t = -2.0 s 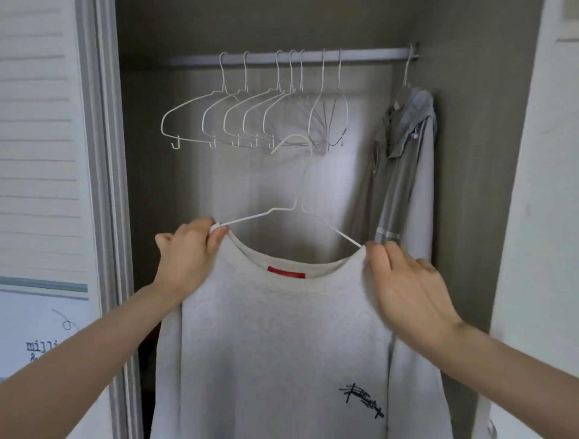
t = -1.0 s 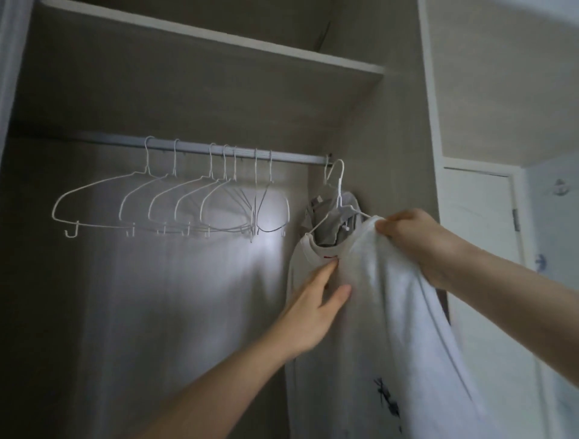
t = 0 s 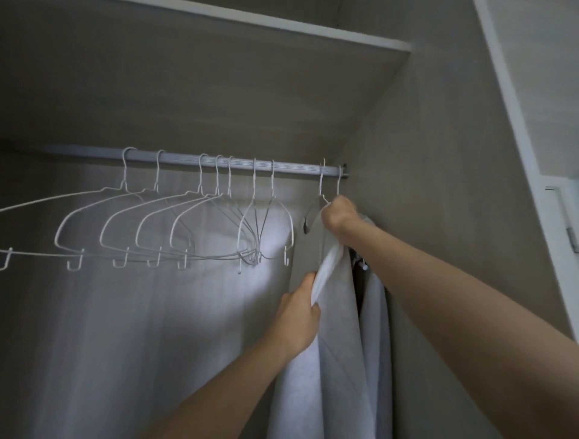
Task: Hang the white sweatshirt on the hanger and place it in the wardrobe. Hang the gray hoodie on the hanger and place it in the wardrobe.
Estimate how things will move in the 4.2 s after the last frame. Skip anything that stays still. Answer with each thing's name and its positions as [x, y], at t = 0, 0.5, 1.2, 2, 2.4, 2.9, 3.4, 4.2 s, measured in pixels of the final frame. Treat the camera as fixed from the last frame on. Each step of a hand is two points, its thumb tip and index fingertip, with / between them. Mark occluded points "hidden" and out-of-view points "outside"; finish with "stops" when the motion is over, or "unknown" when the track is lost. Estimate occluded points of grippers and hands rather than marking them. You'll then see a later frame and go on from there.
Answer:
white crewneck sweatshirt: [326, 348] [340, 389] outside hidden hidden hidden hidden hidden
white wire hanger: [322, 199] [322, 208] [336, 213] hidden hidden hidden hidden hidden
left hand: [315, 299]/[323, 272] [311, 351]/[312, 325] outside unknown
right hand: [330, 210]/[334, 210] [331, 244]/[338, 221] outside/[316, 392] unknown

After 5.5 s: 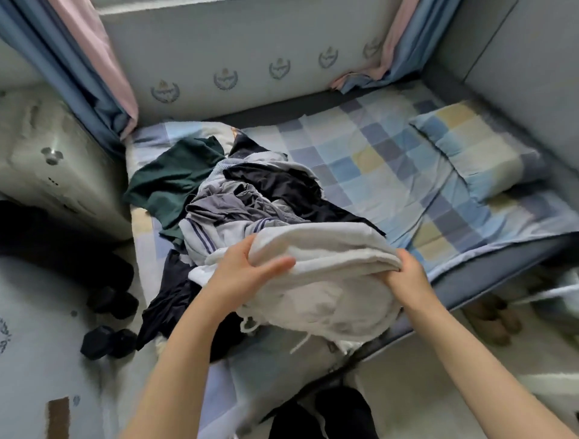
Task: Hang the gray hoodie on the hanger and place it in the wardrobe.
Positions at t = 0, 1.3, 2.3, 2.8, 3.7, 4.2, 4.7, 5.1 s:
gray hoodie with blue lettering: [317, 285] outside hidden hidden hidden hidden hidden hidden
left hand: [296, 258]/[288, 243] outside unknown
right hand: [369, 263]/[372, 254] outside unknown

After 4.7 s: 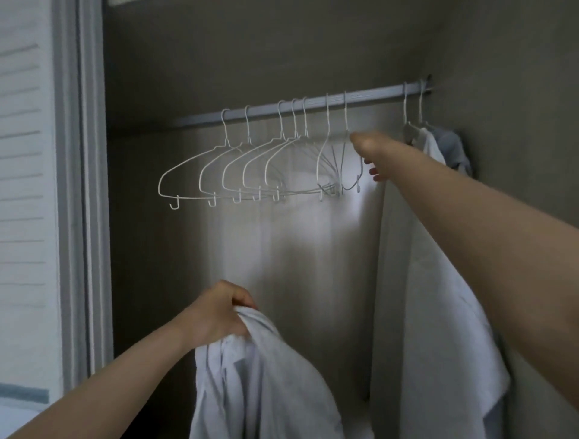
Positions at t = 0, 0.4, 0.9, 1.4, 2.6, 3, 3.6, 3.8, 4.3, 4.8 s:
gray hoodie with blue lettering: [262, 389] [247, 385] [235, 433] outside outside outside outside outside outside outside
white wire hanger: [350, 158] [348, 153] [376, 131] [349, 386] outside outside [297, 430] [280, 404] [211, 430] outside
left hand: [251, 330]/[258, 323] [240, 326]/[249, 320] [219, 316]/[226, 312] [226, 348]/[221, 343] [255, 379]/[262, 365] outside/[324, 393] [280, 394]/[263, 407] [240, 361]/[235, 366] [168, 372]/[162, 393] outside
right hand: [353, 136]/[358, 152] [348, 133]/[343, 148] [364, 136]/[358, 149] [380, 373]/[383, 404] outside outside outside outside outside outside

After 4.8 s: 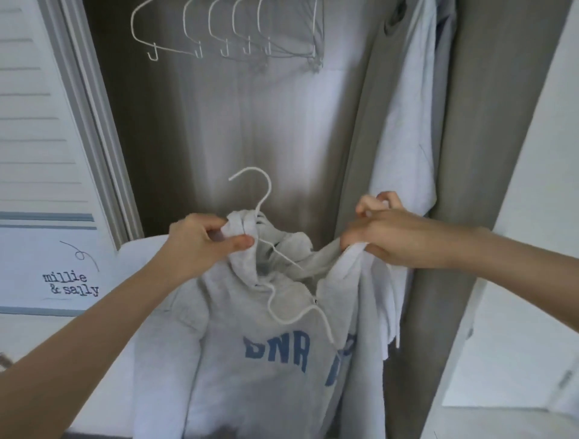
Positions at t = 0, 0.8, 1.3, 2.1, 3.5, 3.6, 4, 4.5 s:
gray hoodie with blue lettering: [271, 339] [296, 314] [293, 309] [288, 307] [313, 279] [319, 269] [373, 219] [400, 151]
white wire hanger: [267, 249] [268, 187] [266, 173] [278, 173] [318, 135] [324, 122] [397, 20] outside
left hand: [252, 237]/[225, 246] [250, 173]/[228, 205] [163, 186]/[162, 221] [226, 183]/[216, 197] [255, 144]/[255, 138] [262, 131]/[265, 123] [342, 100]/[344, 69] [429, 48]/[426, 28]
right hand: [356, 243]/[352, 254] [336, 184]/[357, 209] [352, 156]/[375, 182] [321, 182]/[304, 156] [373, 181]/[384, 196] [382, 156]/[380, 179] [450, 37]/[445, 70] outside

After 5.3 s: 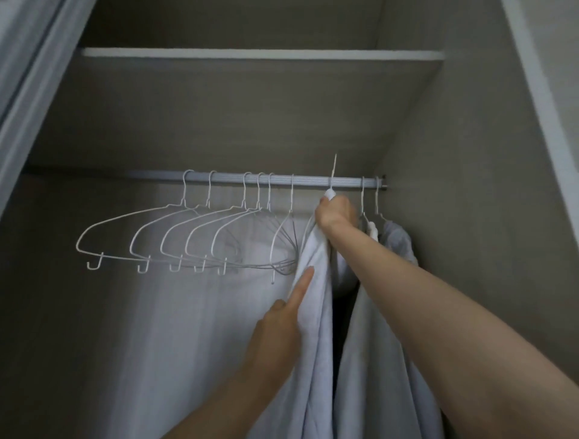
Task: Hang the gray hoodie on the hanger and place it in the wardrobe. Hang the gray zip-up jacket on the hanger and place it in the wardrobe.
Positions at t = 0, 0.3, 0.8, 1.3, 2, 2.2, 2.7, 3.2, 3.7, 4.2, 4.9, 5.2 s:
gray hoodie with blue lettering: [312, 335] [311, 345] [333, 371] outside hidden hidden hidden hidden hidden hidden hidden hidden
white wire hanger: [331, 190] [328, 215] [334, 220] [332, 219] hidden hidden hidden hidden hidden hidden hidden hidden
left hand: [287, 316]/[306, 267] [285, 340]/[309, 296] [313, 412]/[340, 346] outside unknown
right hand: [326, 197]/[322, 205] [322, 222]/[322, 229] [347, 260]/[342, 228] [330, 410]/[332, 339] unknown

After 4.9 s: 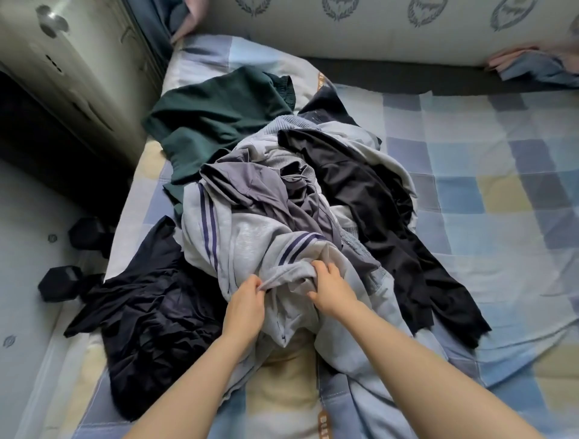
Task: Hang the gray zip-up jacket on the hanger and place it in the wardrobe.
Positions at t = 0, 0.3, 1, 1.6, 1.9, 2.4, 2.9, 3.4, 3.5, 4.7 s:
gray zip-up jacket with striped sleeves: [280, 272] [277, 284] [290, 292] [394, 362] outside outside hidden hidden hidden hidden
left hand: [258, 286]/[260, 289] [266, 306]/[264, 319] unknown
right hand: [309, 292]/[314, 264] [322, 315]/[318, 304] unknown

